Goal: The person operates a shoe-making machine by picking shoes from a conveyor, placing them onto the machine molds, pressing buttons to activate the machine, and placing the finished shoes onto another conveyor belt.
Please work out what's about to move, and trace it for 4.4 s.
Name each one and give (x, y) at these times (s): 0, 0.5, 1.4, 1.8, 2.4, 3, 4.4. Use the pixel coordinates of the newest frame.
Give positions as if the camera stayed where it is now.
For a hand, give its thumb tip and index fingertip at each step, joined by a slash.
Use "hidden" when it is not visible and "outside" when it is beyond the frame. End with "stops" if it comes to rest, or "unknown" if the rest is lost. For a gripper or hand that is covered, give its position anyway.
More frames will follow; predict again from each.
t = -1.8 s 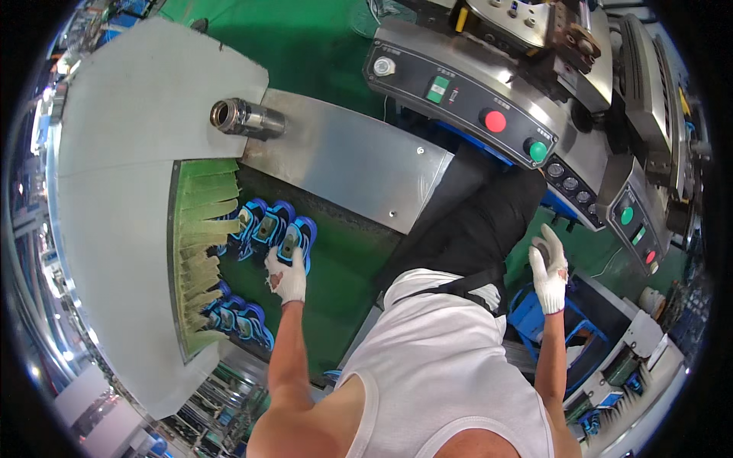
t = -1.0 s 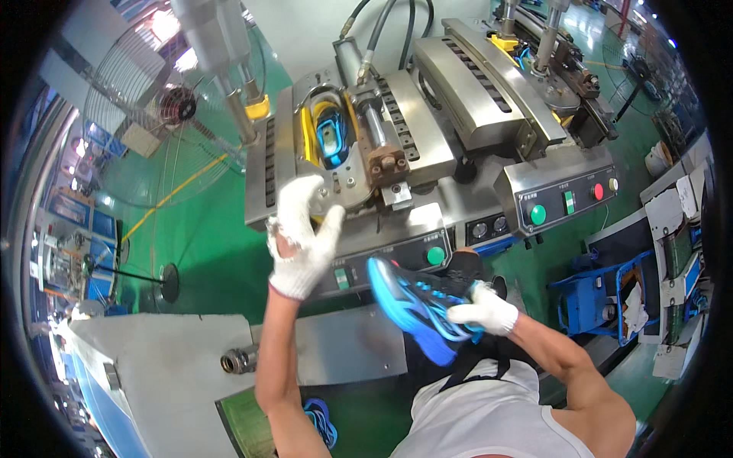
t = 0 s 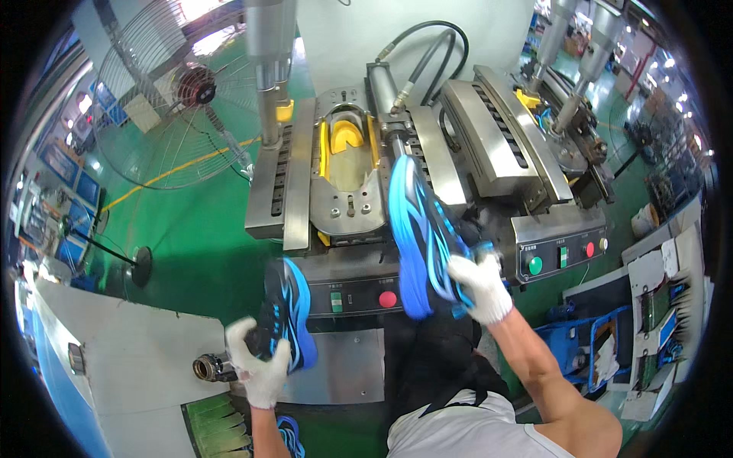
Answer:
blue and black sneaker: (429, 240) (360, 151) (397, 166) stops
blue and black sneaker: (286, 315) (299, 367) (316, 378) (556, 329) (666, 303) hidden hidden
blue and black sneaker: hidden hidden hidden hidden hidden (300, 433) (443, 350)
left hand: (278, 342)/(253, 325) (318, 386)/(295, 375) (309, 372)/(293, 358) (539, 342)/(539, 311) (511, 380)/(517, 360) (309, 429)/(304, 427) (449, 371)/(446, 361)
right hand: (448, 262)/(444, 246) (344, 146)/(350, 139) (407, 324)/(408, 283) (492, 377)/(535, 343) (654, 297)/(654, 310) (501, 339)/(510, 317) (455, 367)/(450, 341)

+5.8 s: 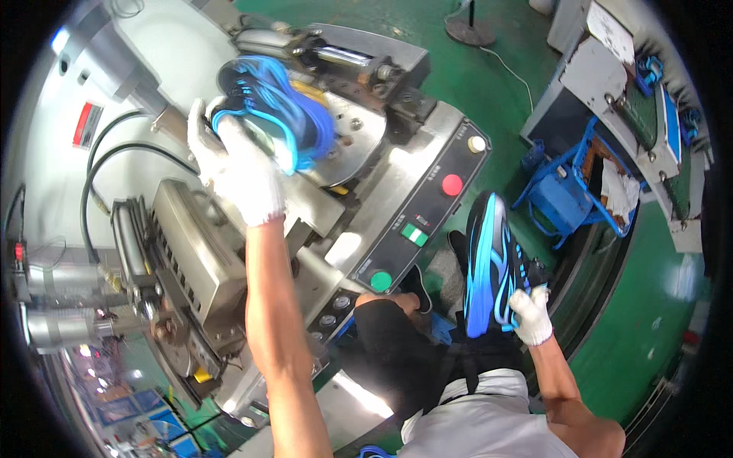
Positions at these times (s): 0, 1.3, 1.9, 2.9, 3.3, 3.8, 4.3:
blue and black sneaker: (273, 112) (373, 380) (573, 298) (689, 159) (689, 159) (689, 159) hidden
blue and black sneaker: (498, 266) (205, 150) stops
blue and black sneaker: outside outside outside outside (389, 454) (365, 455) (366, 407)
left hand: (226, 115)/(201, 103) (374, 379)/(374, 360) (568, 353)/(598, 340) (345, 441)/(342, 440) outside (369, 453)/(362, 456) (214, 396)/(192, 393)
right hand: (509, 297)/(510, 275) (350, 298)/(337, 255) (527, 358)/(592, 320) (554, 224)/(563, 210) (469, 272)/(468, 245) (369, 447)/(349, 444) (392, 421)/(368, 389)

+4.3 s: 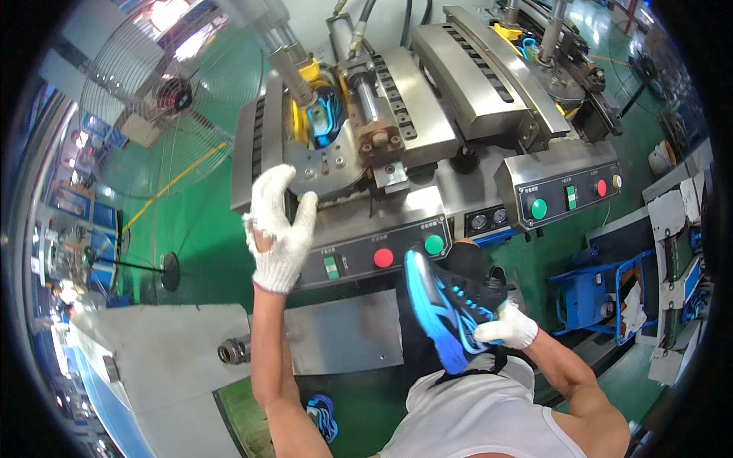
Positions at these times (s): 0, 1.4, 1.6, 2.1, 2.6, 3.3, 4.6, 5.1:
blue and black sneaker: (324, 117) (312, 344) (310, 337) (306, 331) (305, 332) (325, 339) (693, 244) (697, 235)
blue and black sneaker: (452, 311) (317, 123) (338, 107) (338, 110) (331, 119) (324, 87) stops
left hand: (306, 197)/(290, 171) (326, 358)/(308, 351) (339, 358)/(319, 349) (333, 360)/(314, 348) (332, 362)/(314, 351) (324, 346)/(308, 334) (478, 321)/(479, 310) (288, 415)/(277, 422)
right hand: (471, 336)/(459, 296) (305, 116)/(311, 109) (324, 99)/(335, 97) (331, 109)/(340, 104) (318, 112)/(323, 106) (426, 260)/(415, 233) (681, 238)/(683, 252) (548, 288)/(556, 273)

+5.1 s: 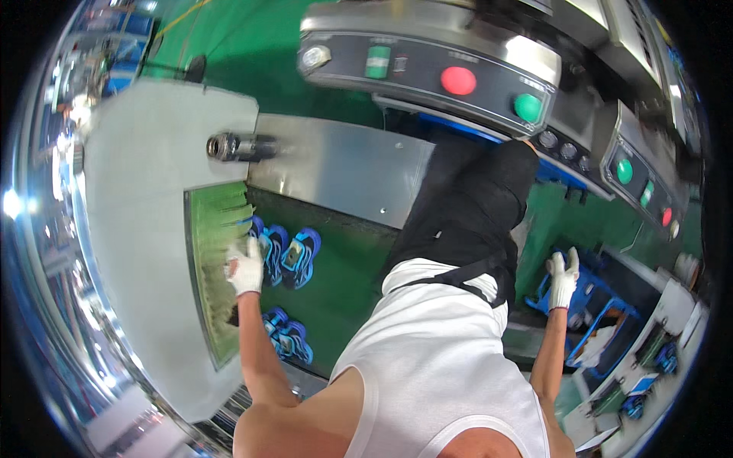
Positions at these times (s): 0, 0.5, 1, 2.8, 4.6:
blue and black sneaker: hidden hidden hidden (503, 192) (662, 362)
blue and black sneaker: (300, 256) (332, 234) (569, 233) (652, 64) hidden
left hand: (251, 241)/(237, 245) (329, 239)/(320, 229) (615, 200)/(658, 176) (478, 215)/(506, 215) (506, 245)/(516, 231)
right hand: (558, 255)/(571, 248) (442, 241)/(445, 185) (569, 268)/(583, 239) (640, 56)/(650, 62) (652, 338)/(647, 340)

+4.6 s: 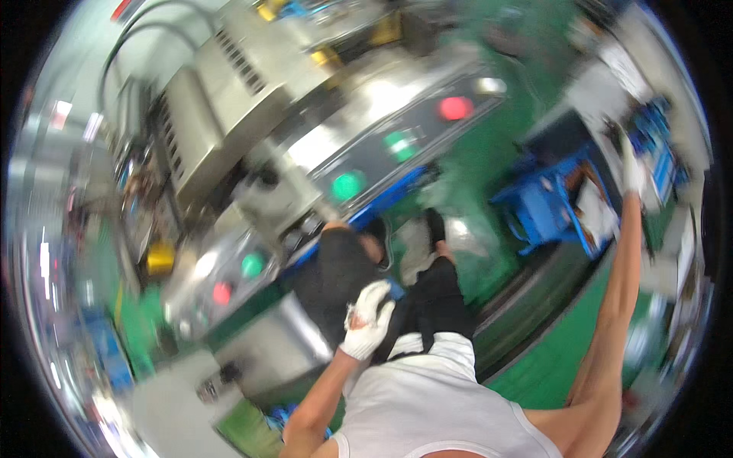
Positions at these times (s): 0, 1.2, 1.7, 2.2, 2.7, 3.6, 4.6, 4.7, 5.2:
blue and black sneaker: (125, 200) (125, 200) (125, 200) (125, 200) (161, 202) (209, 363) (248, 370) (251, 368) (329, 318)
blue and black sneaker: hidden (377, 437) (264, 322) (365, 311) (350, 304) (186, 234) (151, 203) stops
left hand: (388, 306)/(385, 291) (377, 448)/(378, 449) (295, 350)/(277, 343) (173, 281)/(151, 267) (167, 188)/(146, 194) (235, 371)/(213, 370) (278, 368)/(262, 366) (274, 369)/(259, 367) (324, 324)/(302, 306)
right hand: (618, 140)/(619, 142) (354, 250)/(336, 224) (306, 342)/(280, 323) (394, 331)/(377, 300) (376, 318)/(357, 278) (180, 257)/(182, 239) (205, 310)/(176, 276) (261, 296)/(237, 267) (353, 351)/(339, 304)

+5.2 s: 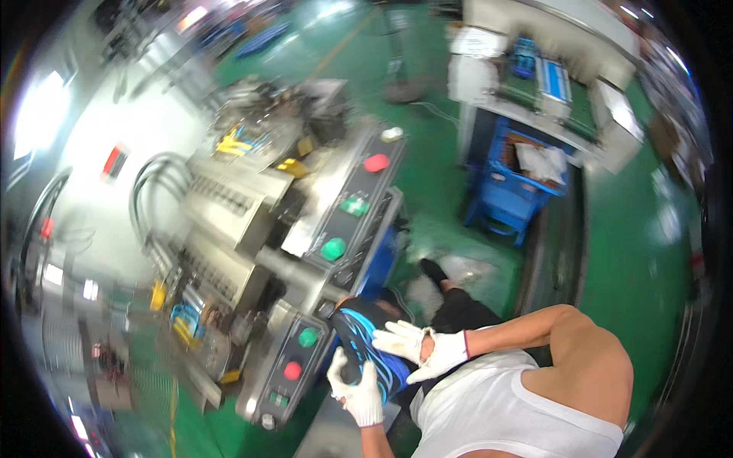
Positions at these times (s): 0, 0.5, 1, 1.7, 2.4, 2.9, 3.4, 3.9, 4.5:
blue and black sneaker: (369, 343) (583, 117) (580, 92) hidden hidden hidden (579, 77) stops
blue and black sneaker: hidden hidden hidden outside outside outside outside outside (378, 310)
blue and black sneaker: hidden hidden hidden outside outside outside (472, 445) (422, 445) hidden
left hand: (371, 363)/(347, 356) (541, 264)/(541, 219) (435, 325)/(423, 310) outside outside outside outside outside (301, 302)/(274, 277)
right hand: (408, 377)/(375, 339) (560, 140)/(582, 131) (576, 104)/(585, 117) (433, 260)/(418, 240) (413, 244)/(396, 232) (415, 252)/(401, 241) (418, 269)/(404, 257) (395, 368)/(365, 358) (407, 314)/(397, 292)

